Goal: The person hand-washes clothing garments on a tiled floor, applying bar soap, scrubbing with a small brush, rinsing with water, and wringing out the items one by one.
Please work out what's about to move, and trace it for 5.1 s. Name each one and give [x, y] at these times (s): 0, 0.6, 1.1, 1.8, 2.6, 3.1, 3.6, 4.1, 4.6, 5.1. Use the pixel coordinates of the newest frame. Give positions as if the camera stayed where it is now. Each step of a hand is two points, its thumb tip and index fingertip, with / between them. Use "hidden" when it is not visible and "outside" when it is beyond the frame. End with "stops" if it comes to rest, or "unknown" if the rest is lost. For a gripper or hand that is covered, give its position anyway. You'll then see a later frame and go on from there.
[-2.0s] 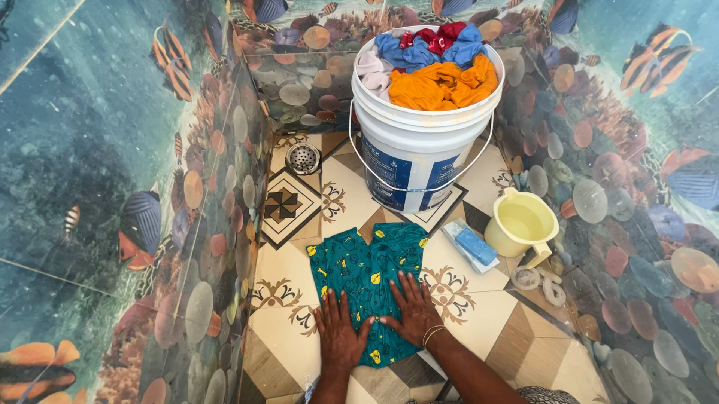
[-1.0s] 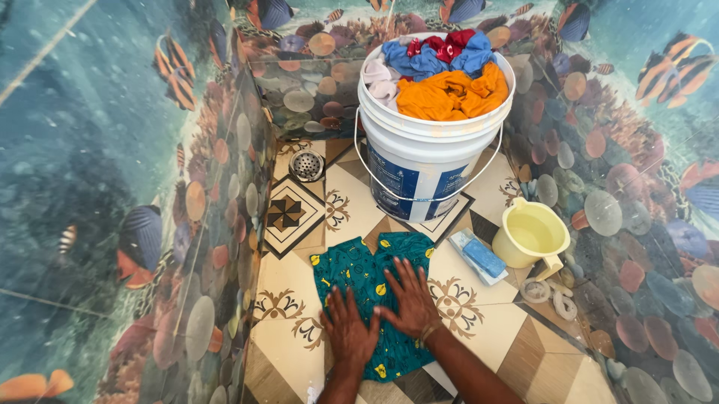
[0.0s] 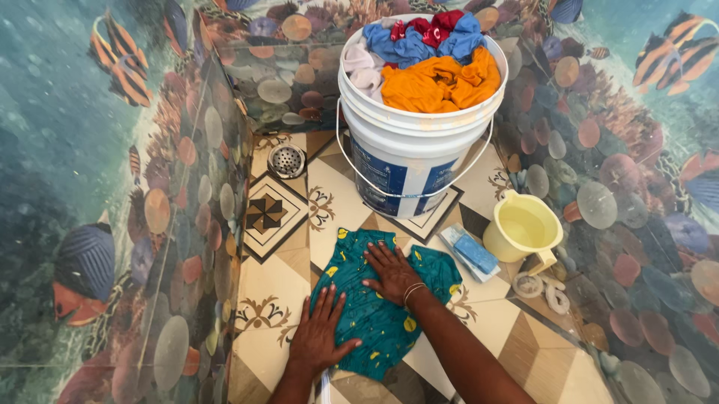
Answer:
teal patterned shorts: [376, 299] [365, 288] [363, 296] [362, 289] [363, 289] [369, 297] [374, 290] [372, 293] [369, 293] [367, 295]
blue soap bar: [475, 254] [463, 252] [454, 250] [447, 236] [501, 212] [484, 187] [309, 293] [312, 288] [310, 292] [314, 286]
left hand: [362, 340]/[342, 292] [355, 309]/[342, 271] [413, 328]/[391, 291] [406, 321]/[382, 286] [403, 319]/[379, 285] [338, 317]/[304, 292] [343, 328]/[282, 298] [342, 329]/[281, 289] [332, 329]/[274, 294] [333, 325]/[271, 288]
right hand: [362, 282]/[366, 250] [428, 240]/[447, 214] [440, 247]/[464, 243] [428, 236]/[453, 231] [486, 217]/[505, 216] [477, 190]/[487, 180] [307, 311]/[300, 282] [313, 302]/[308, 279] [315, 305]/[306, 284] [322, 295]/[317, 288]

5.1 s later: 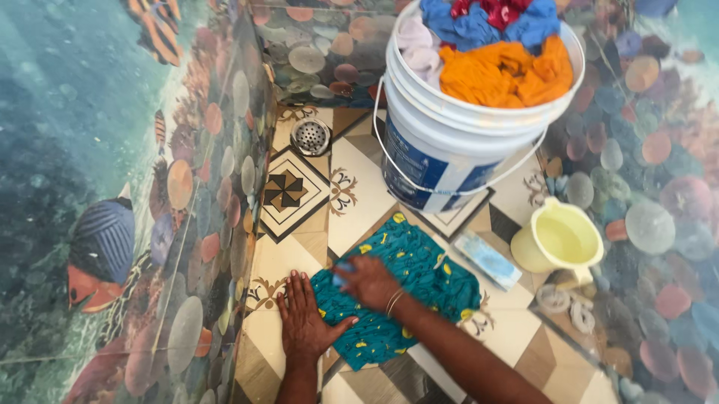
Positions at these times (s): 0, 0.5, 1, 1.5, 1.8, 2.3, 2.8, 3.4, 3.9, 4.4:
blue soap bar: [343, 273] [337, 271] [356, 259] [354, 258] [393, 230] [417, 221] [350, 256] [415, 226] [428, 220] [422, 219]
left hand: [360, 315]/[300, 270] [351, 315]/[292, 274] [340, 301]/[333, 275] [347, 301]/[313, 268] [347, 302]/[313, 266] [344, 300]/[310, 264] [345, 299]/[311, 264] [348, 298]/[314, 263] [346, 299]/[310, 265] [353, 304]/[305, 267]
right hand: [348, 281]/[343, 274] [337, 289]/[329, 269] [355, 271]/[352, 249] [357, 274]/[347, 259] [393, 235]/[394, 228] [412, 234]/[424, 217] [347, 264]/[356, 243] [407, 234]/[417, 216] [412, 232]/[416, 219] [411, 234]/[411, 215]

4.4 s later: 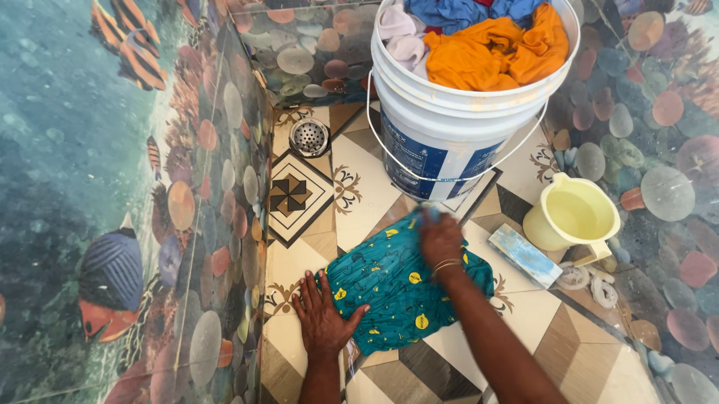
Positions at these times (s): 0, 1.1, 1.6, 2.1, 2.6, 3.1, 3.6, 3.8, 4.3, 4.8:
teal patterned shorts: [402, 281] [403, 280] [409, 280] [411, 276] [405, 279] [409, 266] [400, 270] stops
blue soap bar: [430, 214] [388, 239] [356, 265] [360, 271] [384, 269] [371, 249] [451, 232] [442, 216] [440, 249] [420, 253]
left hand: [368, 305]/[317, 271] [366, 305]/[315, 273] [366, 304]/[316, 273] [344, 295]/[319, 270] [342, 296]/[317, 270] [355, 297]/[320, 271] [343, 309]/[327, 274] [346, 307]/[326, 271] [374, 318]/[329, 269] [371, 314]/[328, 269]
right hand: [420, 230]/[419, 211] [389, 251]/[379, 240] [363, 278]/[351, 261] [355, 289]/[351, 261] [388, 278]/[383, 268] [365, 260]/[364, 240] [439, 243]/[446, 223] [429, 228]/[435, 211] [421, 265]/[419, 249] [408, 265]/[409, 263]

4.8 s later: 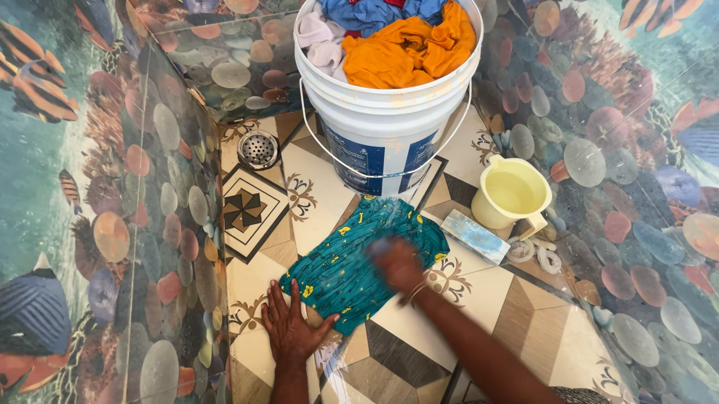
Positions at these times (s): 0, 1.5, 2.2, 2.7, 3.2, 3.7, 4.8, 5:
blue soap bar: [380, 248] [420, 205] [381, 231] [389, 241] [389, 241] [389, 241] [392, 241] [364, 276]
blue and white scrub brush: [475, 237] [475, 237] [475, 237] [469, 219] [534, 266] [546, 272] stops
right hand: [369, 261]/[371, 259] [415, 213]/[418, 193] [382, 240]/[380, 219] [474, 253]/[478, 221] [528, 293]/[545, 264] [477, 242]/[464, 229] [384, 253]/[384, 241] [368, 290]/[361, 274]

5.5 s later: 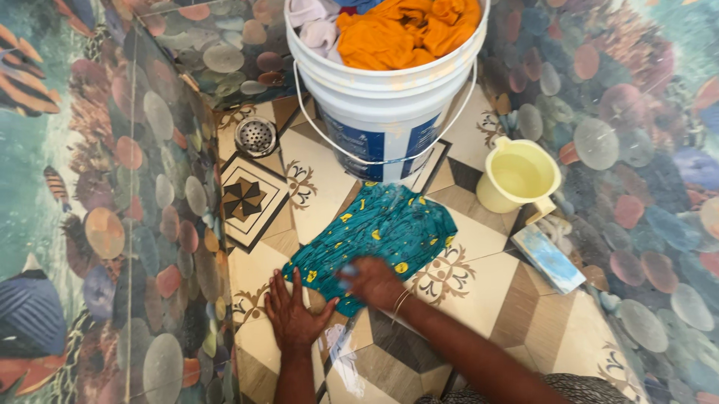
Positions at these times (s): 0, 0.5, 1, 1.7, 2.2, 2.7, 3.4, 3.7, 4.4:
teal patterned shorts: [371, 245] [377, 240] [378, 239] [368, 243] [370, 245] [376, 245] [398, 236] [416, 244] [379, 244]
blue soap bar: [348, 273] [314, 269] [303, 262] [378, 242] [364, 264] [414, 240] [393, 302] [456, 247] [378, 257]
left hand: [337, 299]/[293, 267] [339, 300]/[292, 266] [342, 298]/[289, 267] [338, 296]/[288, 268] [340, 297]/[290, 269] [346, 314]/[324, 276] [359, 258]/[354, 253] [393, 253]/[385, 249] [357, 276]/[334, 260]
right hand: [356, 280]/[349, 270] [318, 277]/[310, 261] [305, 276]/[298, 256] [376, 253]/[372, 243] [369, 276]/[362, 262] [414, 245]/[419, 227] [398, 281]/[398, 278] [462, 230]/[449, 223] [364, 259]/[383, 241]

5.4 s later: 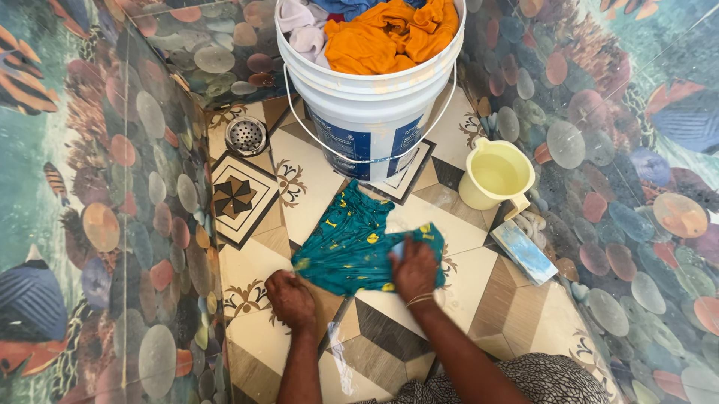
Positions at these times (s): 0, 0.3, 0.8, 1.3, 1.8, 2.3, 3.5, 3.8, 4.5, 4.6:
blue soap bar: [398, 250] [372, 258] [373, 241] [345, 216] [321, 245] [295, 257] [391, 226] [354, 262] [316, 241] [340, 222]
left hand: [292, 277]/[289, 275] [349, 274]/[328, 258] [336, 278]/[306, 258] [332, 283]/[301, 264] [329, 283]/[298, 263] [328, 283]/[290, 268] [323, 283]/[294, 263] stops
right hand: [390, 254]/[406, 236] [368, 261]/[378, 244] [369, 248]/[375, 232] [342, 224]/[349, 208] [325, 250]/[319, 237] [303, 259]/[302, 249] [386, 241]/[384, 230] [361, 263]/[360, 256] [322, 248]/[320, 233] [338, 226]/[337, 220]

